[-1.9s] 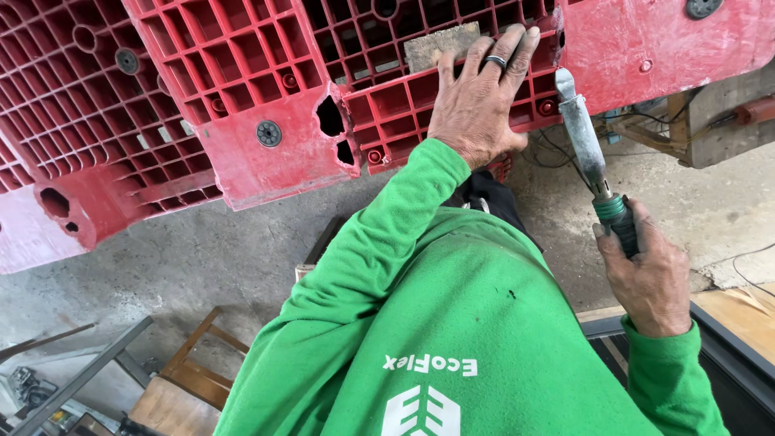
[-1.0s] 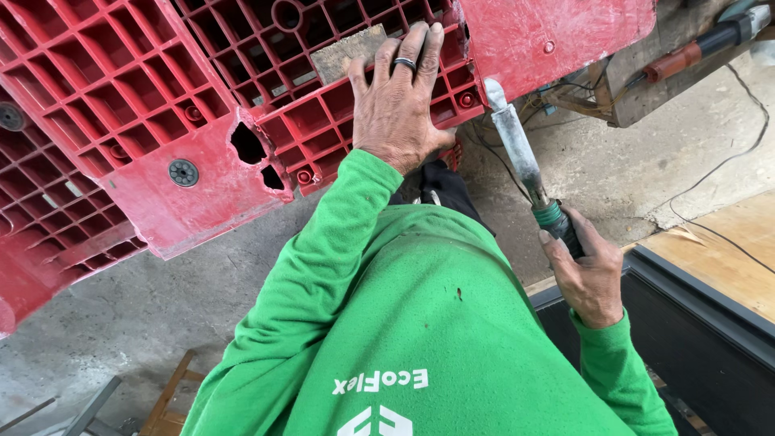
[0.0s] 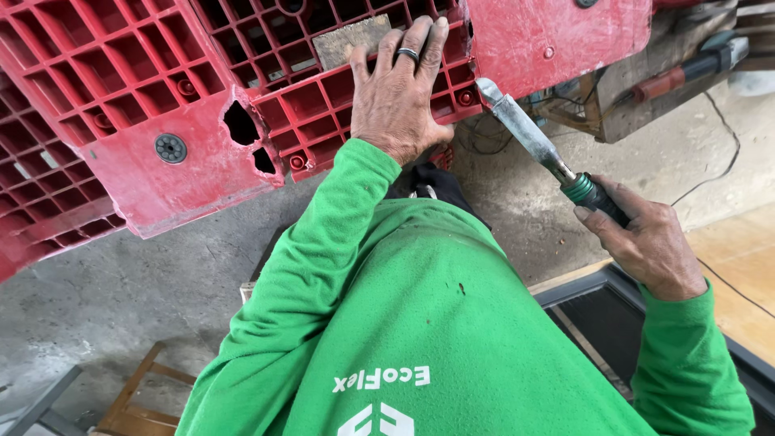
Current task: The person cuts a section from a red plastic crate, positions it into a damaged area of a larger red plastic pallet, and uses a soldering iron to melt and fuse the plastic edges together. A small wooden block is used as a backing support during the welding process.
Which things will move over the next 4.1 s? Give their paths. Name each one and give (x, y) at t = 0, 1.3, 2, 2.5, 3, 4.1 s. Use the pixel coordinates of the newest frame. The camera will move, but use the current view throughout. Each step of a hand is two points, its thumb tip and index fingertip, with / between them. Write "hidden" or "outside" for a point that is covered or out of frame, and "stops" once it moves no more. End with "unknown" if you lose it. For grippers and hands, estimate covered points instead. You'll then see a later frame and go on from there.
soldering iron with green handle: (555, 165) (525, 179) (520, 190) (561, 166) (578, 144) (578, 148)
right hand: (585, 213)/(593, 181) (540, 228)/(551, 197) (530, 237)/(546, 207) (600, 217)/(620, 168) (629, 198)/(642, 138) (635, 204)/(647, 153)

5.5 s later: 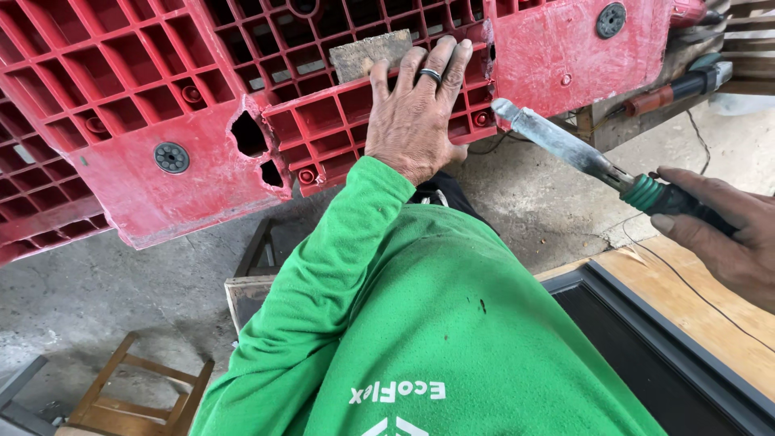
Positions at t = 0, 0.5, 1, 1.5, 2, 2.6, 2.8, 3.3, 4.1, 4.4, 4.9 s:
soldering iron with green handle: (612, 177) (594, 160) (594, 159) (584, 177) (543, 212) (542, 210) (543, 205) (535, 198) (532, 199) (547, 197) (566, 182)
right hand: (658, 222)/(663, 176) (644, 207)/(663, 183) (637, 203)/(653, 207) (620, 227)/(636, 214) (568, 266)/(544, 261) (567, 259)/(540, 263) (562, 253)/(535, 253) (556, 244)/(533, 258) (552, 247)/(526, 252) (549, 264)/(559, 225) (588, 260)/(598, 201)

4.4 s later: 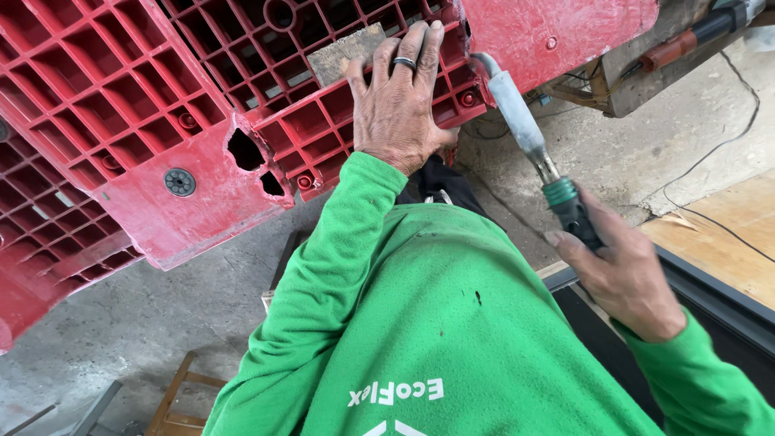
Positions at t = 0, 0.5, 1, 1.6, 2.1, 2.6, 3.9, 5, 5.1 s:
soldering iron with green handle: (546, 168) (563, 149) (566, 139) (569, 169) (530, 180) (534, 174) (535, 194) (581, 178) (587, 190)
right hand: (557, 238)/(564, 196) (599, 229)/(599, 164) (610, 218)/(600, 145) (586, 230)/(585, 183) (577, 219)/(532, 213) (584, 213)/(537, 210) (581, 239)/(543, 218) (602, 254)/(616, 189) (606, 266)/(620, 204)

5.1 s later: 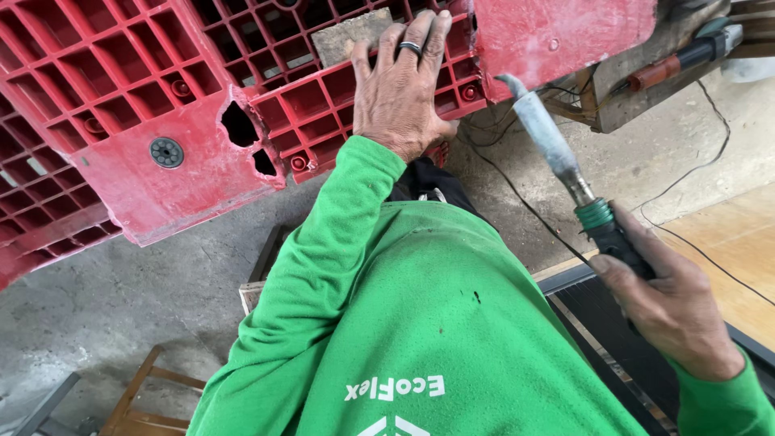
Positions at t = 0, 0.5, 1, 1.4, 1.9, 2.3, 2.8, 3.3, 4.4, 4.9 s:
soldering iron with green handle: (579, 190) (552, 180) (584, 197) (558, 189) (566, 174) (574, 161) (590, 145) (624, 154) (605, 110) (598, 105)
left hand: (448, 130)/(441, 10) (450, 129)/(442, 10) (453, 129)/(440, 8) (454, 130)/(441, 10) (453, 130)/(443, 9) (458, 124)/(441, 11) (450, 108)/(438, 7) (453, 112)/(440, 9) (439, 84)/(439, 6) (440, 81)/(440, 7)
right hand: (593, 265)/(609, 205) (577, 261)/(585, 201) (601, 268)/(623, 214) (592, 261)/(586, 213) (616, 255)/(589, 196) (639, 228)/(608, 175) (651, 206)/(625, 154) (686, 212)/(671, 165) (690, 150)/(633, 108) (692, 153)/(634, 113)

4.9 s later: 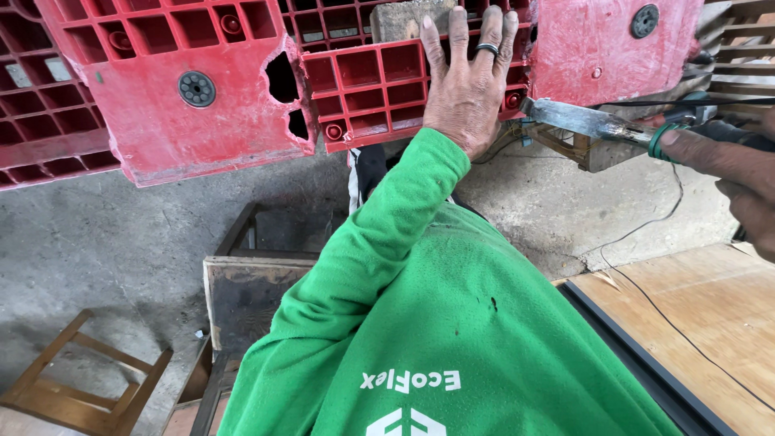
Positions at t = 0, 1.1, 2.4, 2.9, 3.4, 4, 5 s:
soldering iron with green handle: (632, 134) (632, 141) (602, 217) (556, 219) (556, 207) (556, 206) (536, 219)
left hand: (484, 82)/(508, 9) (484, 85)/(508, 10) (492, 116)/(511, 11) (497, 125)/(513, 8) (501, 117)/(515, 8) (493, 116)/(514, 10) (484, 136)/(522, 5)
right hand: (708, 193)/(667, 147) (722, 199)/(674, 149) (614, 283)/(617, 246) (564, 278)/(583, 236) (561, 268)/(584, 226) (561, 268)/(586, 222) (532, 272)/(565, 232)

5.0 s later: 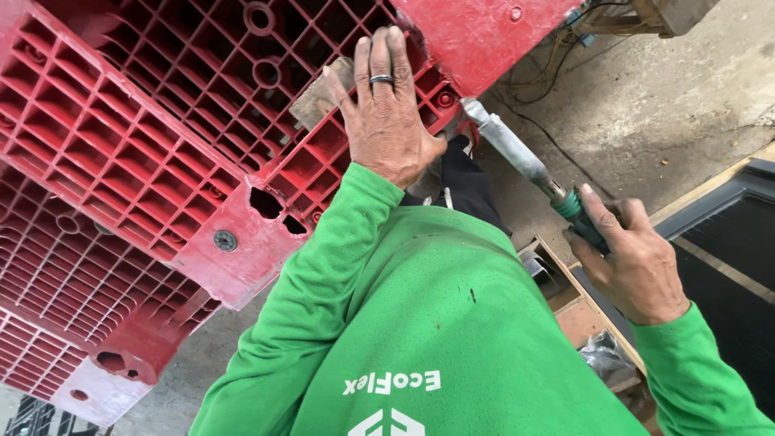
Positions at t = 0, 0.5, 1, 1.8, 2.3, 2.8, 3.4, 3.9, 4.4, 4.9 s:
soldering iron with green handle: (549, 185) (550, 203) (547, 199) (533, 194) (534, 194) (532, 193) (540, 200) (529, 192) (524, 185) (516, 173)
right hand: (573, 242)/(586, 186) (571, 266)/(564, 226) (572, 258)/(566, 220) (558, 249)/(549, 210) (557, 249)/(551, 217) (559, 251)/(548, 219) (570, 255)/(556, 221) (558, 244)/(543, 212) (547, 239)/(539, 206) (542, 225)/(532, 194)

